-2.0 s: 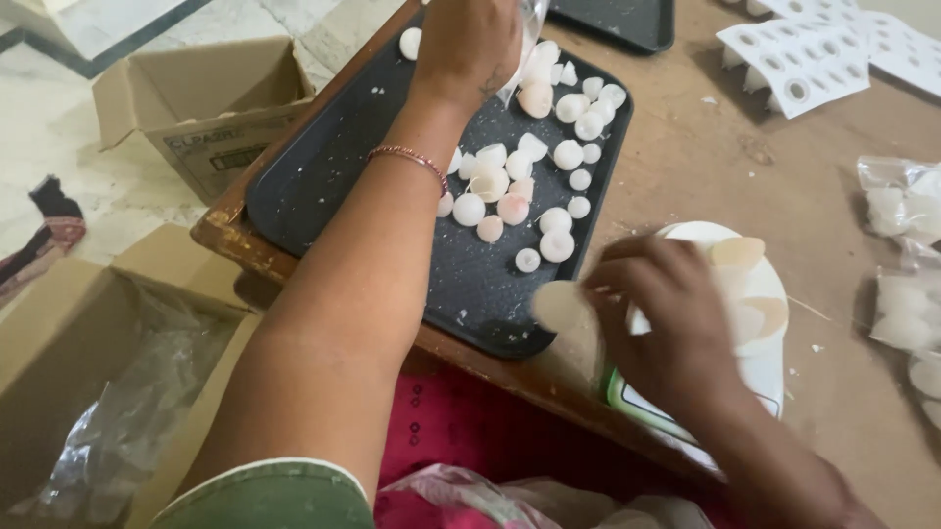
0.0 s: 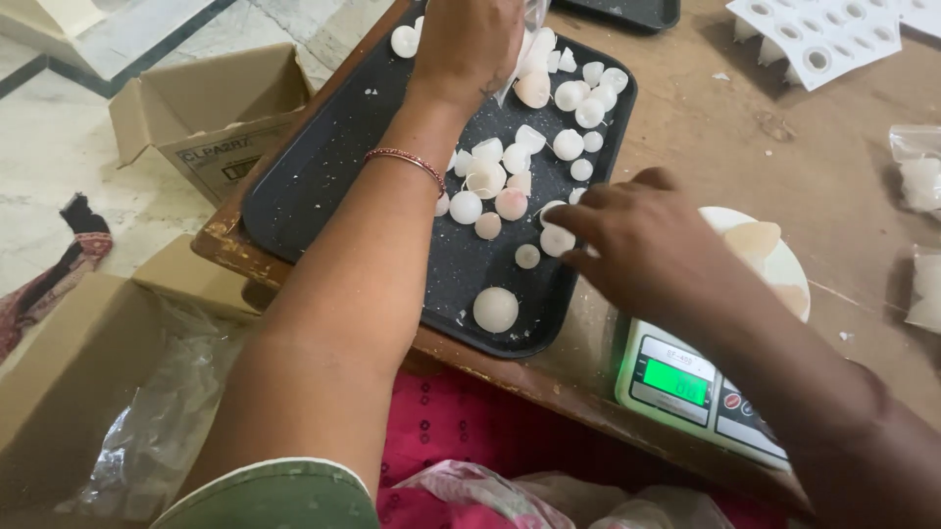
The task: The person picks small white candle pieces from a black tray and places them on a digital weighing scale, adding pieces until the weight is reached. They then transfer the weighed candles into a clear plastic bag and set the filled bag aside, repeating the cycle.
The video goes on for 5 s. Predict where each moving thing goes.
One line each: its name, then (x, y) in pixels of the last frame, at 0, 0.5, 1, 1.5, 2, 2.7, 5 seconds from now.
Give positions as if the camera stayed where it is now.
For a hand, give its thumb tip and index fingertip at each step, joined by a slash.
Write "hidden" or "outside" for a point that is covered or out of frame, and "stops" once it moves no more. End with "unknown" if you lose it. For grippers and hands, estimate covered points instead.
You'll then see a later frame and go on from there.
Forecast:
pink-tipped candle: (554, 213) (865, 172) (823, 222) (785, 267) stops
left hand: (517, 2)/(510, 2) (521, 1)/outside (527, 1)/outside (524, 10)/outside stops
right hand: (571, 258)/(556, 213) (829, 214)/(845, 186) (823, 257)/(839, 220) (801, 275)/(797, 241) (839, 238)/(817, 216) (814, 238)/(788, 196) (901, 174)/(853, 161)

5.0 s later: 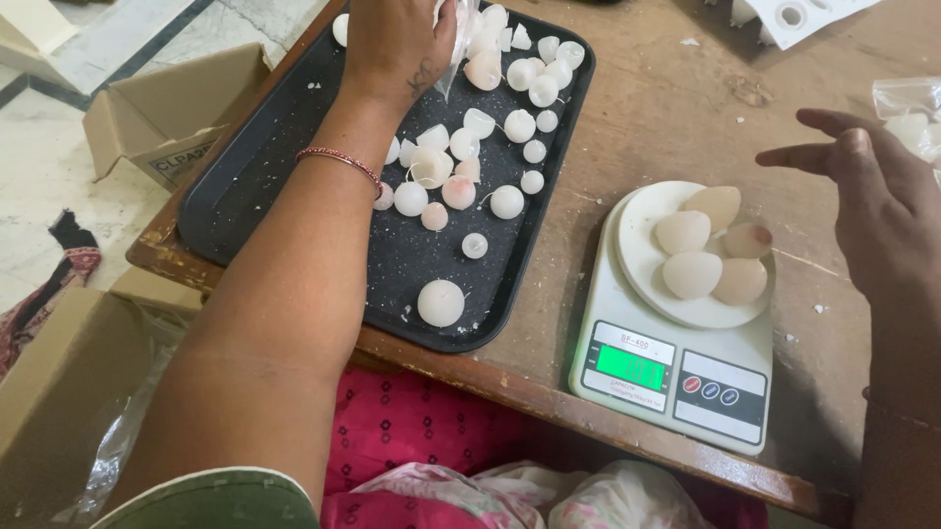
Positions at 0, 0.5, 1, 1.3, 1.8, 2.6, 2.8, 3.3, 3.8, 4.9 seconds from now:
clear plastic zip bag: hidden hidden (462, 38) (463, 30) (474, 20) (461, 27) (462, 26) (477, 2) (525, 17) (508, 39)
right hand: (853, 129)/(808, 118) (886, 122)/(844, 111) (852, 129)/(845, 107) (843, 133)/(844, 114) (840, 143)/(843, 113) (809, 146)/(818, 127) (806, 152)/(817, 130) (814, 161)/(826, 151) (819, 150)/(834, 126) (826, 150)/(815, 150)

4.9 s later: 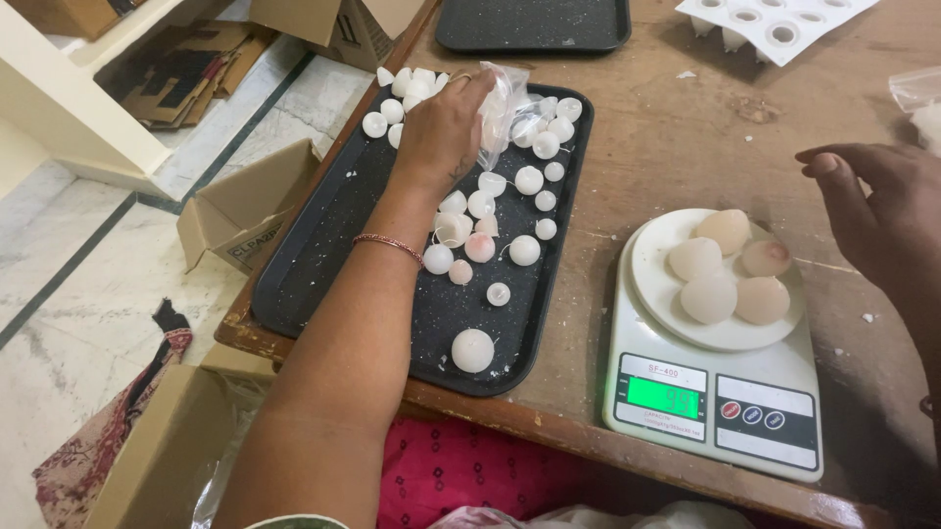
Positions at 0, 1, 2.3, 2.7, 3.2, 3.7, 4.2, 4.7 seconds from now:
small white candle: (498, 294) (498, 294) (541, 296) (876, 132) (853, 163) (734, 271) stops
right hand: (818, 155)/(813, 154) (773, 230)/(802, 233) (537, 300)/(536, 288) (863, 153)/(874, 147) (847, 174)/(868, 139) (778, 248)/(774, 212) (821, 171)/(837, 172) (813, 174)/(830, 172)

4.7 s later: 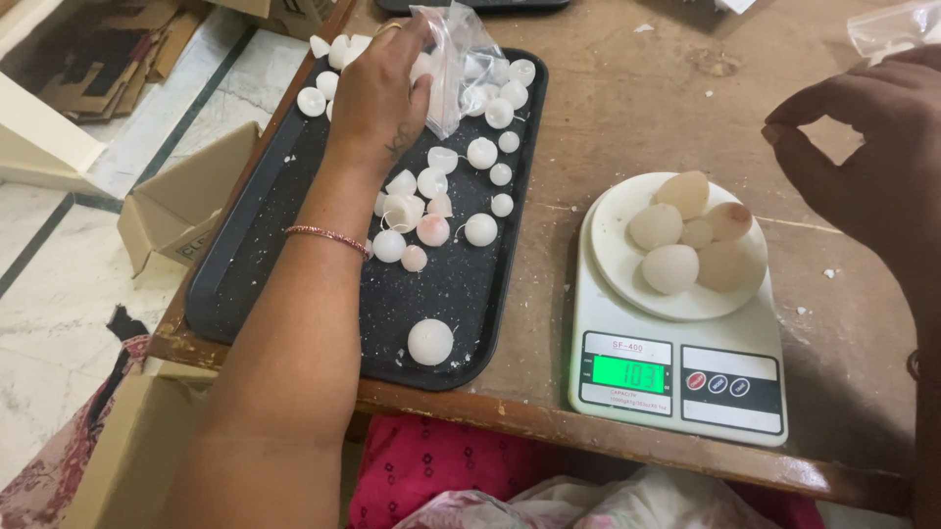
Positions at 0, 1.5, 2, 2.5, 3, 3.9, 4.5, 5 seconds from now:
clear plastic zip bag: (456, 62) (632, 124) (652, 131) (682, 58) (635, 100) (623, 111) (652, 100) (643, 122)
left hand: (429, 77)/(432, 27) (537, 85)/(551, 58) (562, 80)/(556, 74) (706, 185)/(713, 90) (580, 108)/(587, 62) (576, 133)/(594, 104) (594, 153)/(625, 92) (577, 128)/(607, 87)
right hand: (777, 126)/(795, 124) (730, 165)/(702, 112) (725, 146)/(771, 44) (671, 192)/(735, 52) (716, 172)/(715, 134) (729, 221)/(745, 191) (656, 166)/(678, 147) (704, 192)/(700, 157)

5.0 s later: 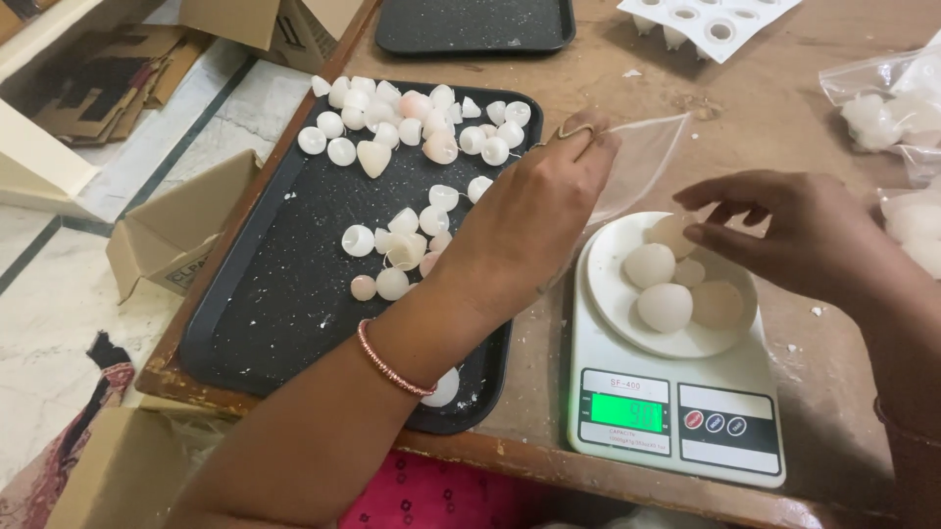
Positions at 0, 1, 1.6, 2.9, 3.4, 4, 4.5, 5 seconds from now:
small white candle: (688, 273) (688, 273) (688, 273) (790, 186) hidden hidden hidden hidden
peach dome candle: (716, 304) (716, 304) (727, 282) hidden hidden hidden hidden hidden
white cone candle: (648, 264) (648, 264) (648, 264) (648, 264) (648, 264) (678, 247) hidden hidden
clear plastic zip bag: (635, 169) (634, 187) (637, 190) (640, 194) (645, 190) (649, 192) (642, 195) (644, 199)
left hand: (573, 172)/(601, 135) (586, 193)/(614, 130) (582, 193)/(616, 132) (584, 199)/(617, 137) (603, 208)/(627, 137) (606, 213)/(631, 138) (592, 208)/(629, 145) (600, 215)/(630, 142)
right hand: (691, 231)/(686, 198) (739, 198)/(756, 183) (735, 299)/(744, 256) (749, 200)/(777, 167) (681, 238)/(689, 216) (692, 231)/(675, 230) (683, 205)/(690, 189) (664, 338)/(643, 290)

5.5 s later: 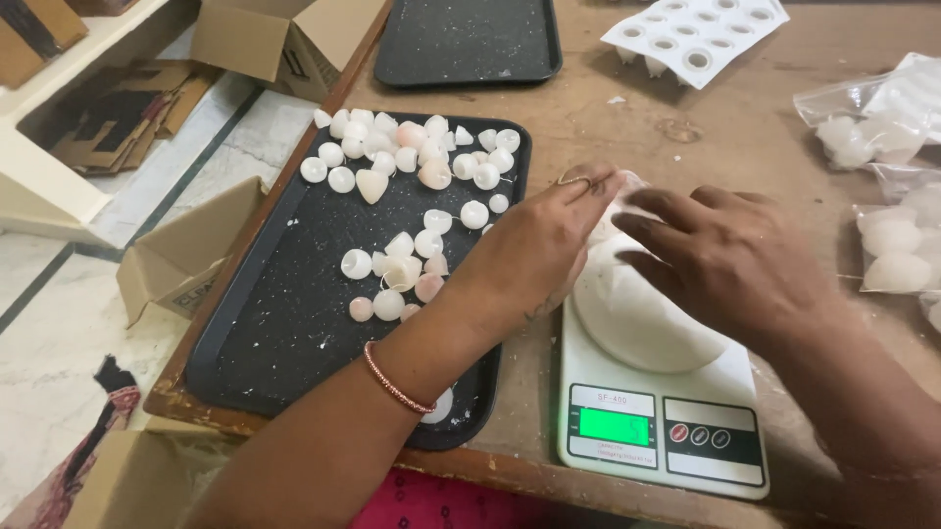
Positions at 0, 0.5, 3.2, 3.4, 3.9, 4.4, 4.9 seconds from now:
clear plastic zip bag: hidden hidden (211, 444) (214, 438) outside (281, 37) (290, 44)
left hand: (576, 236)/(615, 169) (611, 269)/(594, 137) (262, 442)/(245, 435) (232, 434)/(227, 435) outside (285, 25)/(276, 33) (328, 70)/(329, 62)
right hand: (628, 260)/(630, 226) (656, 237)/(648, 181) unknown

